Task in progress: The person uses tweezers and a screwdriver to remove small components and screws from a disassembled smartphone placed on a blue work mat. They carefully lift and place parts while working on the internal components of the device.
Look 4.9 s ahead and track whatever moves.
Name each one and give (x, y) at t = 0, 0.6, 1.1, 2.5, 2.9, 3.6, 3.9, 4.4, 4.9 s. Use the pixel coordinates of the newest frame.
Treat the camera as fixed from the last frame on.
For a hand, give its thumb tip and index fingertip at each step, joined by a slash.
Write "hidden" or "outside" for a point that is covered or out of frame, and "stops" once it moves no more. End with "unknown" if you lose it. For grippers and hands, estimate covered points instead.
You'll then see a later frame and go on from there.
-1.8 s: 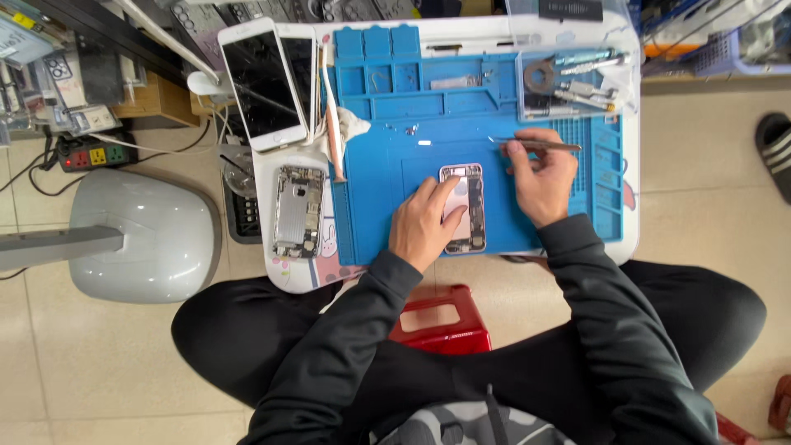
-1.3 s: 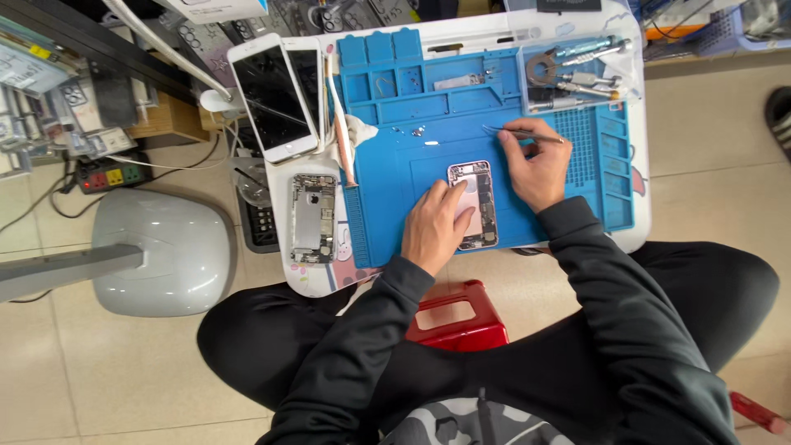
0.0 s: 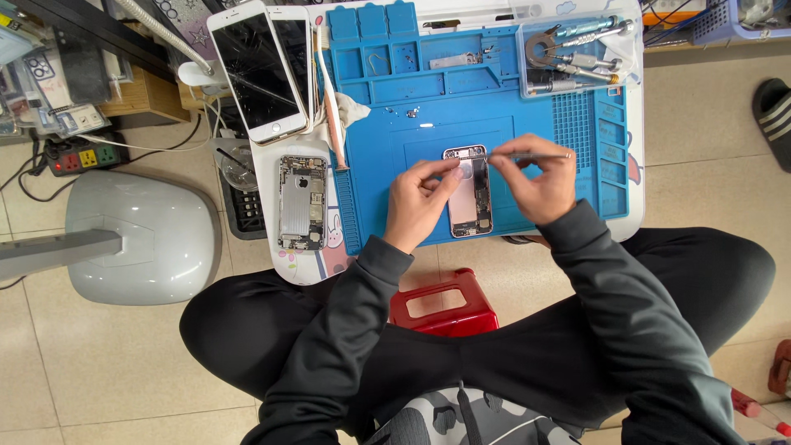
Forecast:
curved metal tweezers: (524, 156) (513, 178) (580, 197) (570, 222) (562, 221) (557, 203) (552, 186) (524, 161) (520, 163)
tiny metal phone part: (465, 161) (463, 170) (500, 190) (496, 191) (494, 188) (496, 183) (495, 177) (486, 158) (484, 158)
left hand: (458, 174)/(457, 162) (460, 174)/(461, 167) (501, 196)/(497, 185) (497, 198)/(490, 190) (497, 198)/(490, 188) (497, 192)/(491, 182) (491, 186)/(488, 168) (472, 190)/(465, 161) (472, 190)/(467, 160)
right hand: (490, 154)/(493, 154) (484, 173)/(481, 173) (536, 185)/(535, 187) (528, 203)/(522, 214) (526, 203)/(518, 216) (518, 191)/(518, 198) (517, 182)/(520, 180) (500, 157)/(497, 154) (497, 160)/(495, 156)

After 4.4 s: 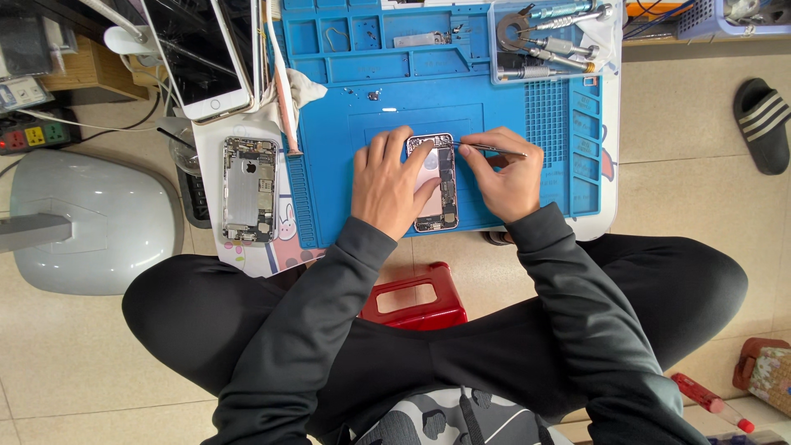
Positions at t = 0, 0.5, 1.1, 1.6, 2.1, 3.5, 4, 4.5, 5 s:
silver precision screwdriver: (561, 47) (561, 47) (561, 47) (561, 47) (561, 47) (561, 47) (561, 42) (551, 76) (495, 125)
left hand: (437, 180)/(429, 147) (436, 179)/(431, 146) (436, 179)/(432, 146) (436, 179)/(431, 146) (436, 179)/(432, 147) (445, 187)/(433, 140) (453, 202)/(432, 142) stops
right hand: (464, 144)/(461, 141) (461, 147)/(458, 143) (461, 147)/(457, 142) (461, 149)/(459, 143) (461, 149)/(457, 143) (549, 81)/(537, 75) (565, 47)/(572, 33) (536, 74)/(541, 67) (479, 126)/(482, 122)

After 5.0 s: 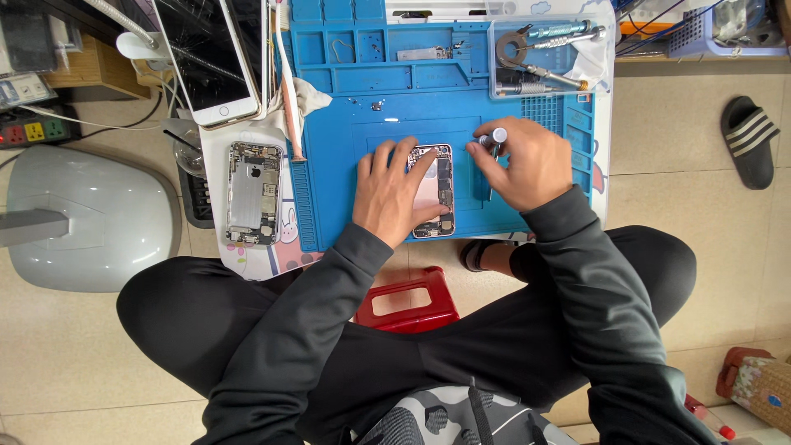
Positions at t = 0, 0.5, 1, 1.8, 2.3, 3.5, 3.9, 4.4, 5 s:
silver precision screwdriver: (492, 140) (483, 140) (469, 152) (459, 150) (460, 145) (445, 144) (443, 146) (441, 148) (436, 148)
right hand: (476, 139)/(480, 135) (469, 141)/(469, 138) (452, 154)/(451, 146) (444, 150)/(447, 145) (455, 137)/(458, 131) (442, 133)/(439, 118) (445, 134)/(444, 118) (445, 136)/(438, 128) (434, 139)/(437, 132)

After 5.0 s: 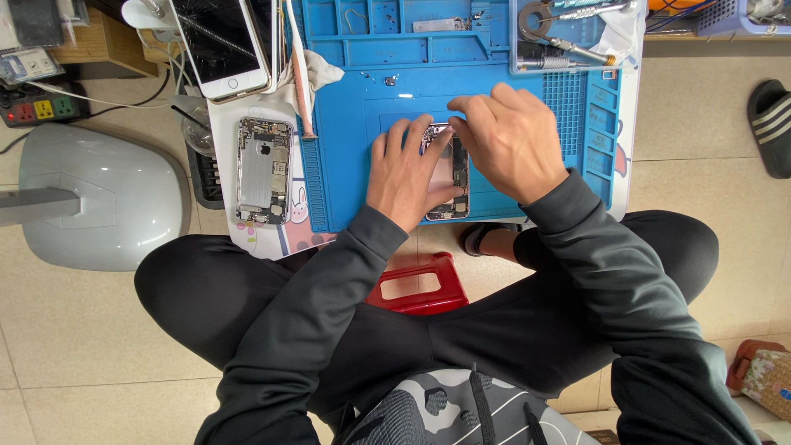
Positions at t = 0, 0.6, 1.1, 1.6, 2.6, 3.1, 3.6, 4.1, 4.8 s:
silver precision screwdriver: (456, 125) (501, 116) (544, 107) (543, 125) (537, 130) (535, 131) stops
right hand: (454, 116)/(457, 108) (454, 113)/(448, 104) (562, 102)/(558, 93) (545, 131)/(554, 118) (544, 133)/(550, 124) (548, 132)/(547, 124) (543, 134)/(545, 126) stops

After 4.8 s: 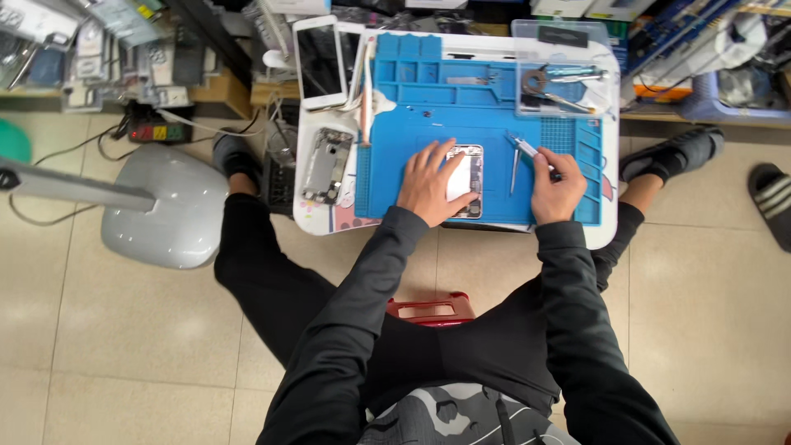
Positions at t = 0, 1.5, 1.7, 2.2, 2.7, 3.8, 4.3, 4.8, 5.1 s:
curved metal tweezers: (514, 171) (514, 171) (514, 171) (514, 171) (514, 171) (537, 149) (513, 142) (522, 146) (542, 164)
silver precision screwdriver: (530, 152) (536, 130) (532, 137) (515, 129) hidden hidden hidden (542, 102) (542, 102)
left hand: (476, 196)/(462, 157) (468, 185)/(454, 162) (468, 186)/(454, 156) (464, 189)/(455, 155) (411, 113)/(403, 118) (412, 118)/(406, 123) (440, 158)/(447, 165) (430, 153)/(436, 157) (434, 163)/(444, 164)
right hand: (539, 155)/(541, 148) (560, 155)/(559, 150) (561, 166)/(564, 160) (546, 169)/(549, 162) (533, 145)/(517, 153) (524, 150)/(519, 146) (512, 140)/(514, 137) (516, 140)/(511, 137) (515, 154)/(509, 150)

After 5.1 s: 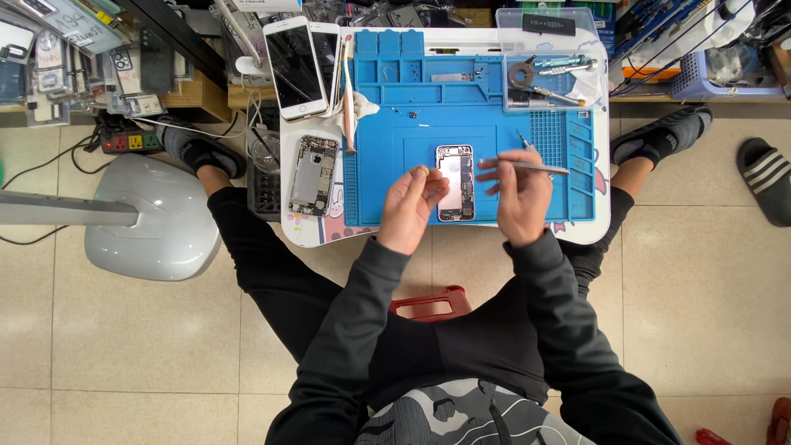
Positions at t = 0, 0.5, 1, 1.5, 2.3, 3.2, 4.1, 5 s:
curved metal tweezers: (531, 167) (508, 255) (513, 262) (520, 267) (533, 276) (514, 201) (508, 242) (500, 166)
left hand: (421, 172)/(432, 172) (435, 210)/(445, 211) (445, 225)/(454, 225) (452, 225)/(462, 225) (467, 227)/(479, 225) (451, 180)/(460, 178) (445, 217)/(455, 209) (448, 150)/(458, 150)
right hand: (504, 161)/(498, 157) (476, 236)/(477, 230) (486, 242)/(482, 242) (488, 244)/(483, 243) (502, 249)/(499, 251) (488, 183)/(481, 185) (484, 228)/(476, 229) (479, 151)/(471, 150)

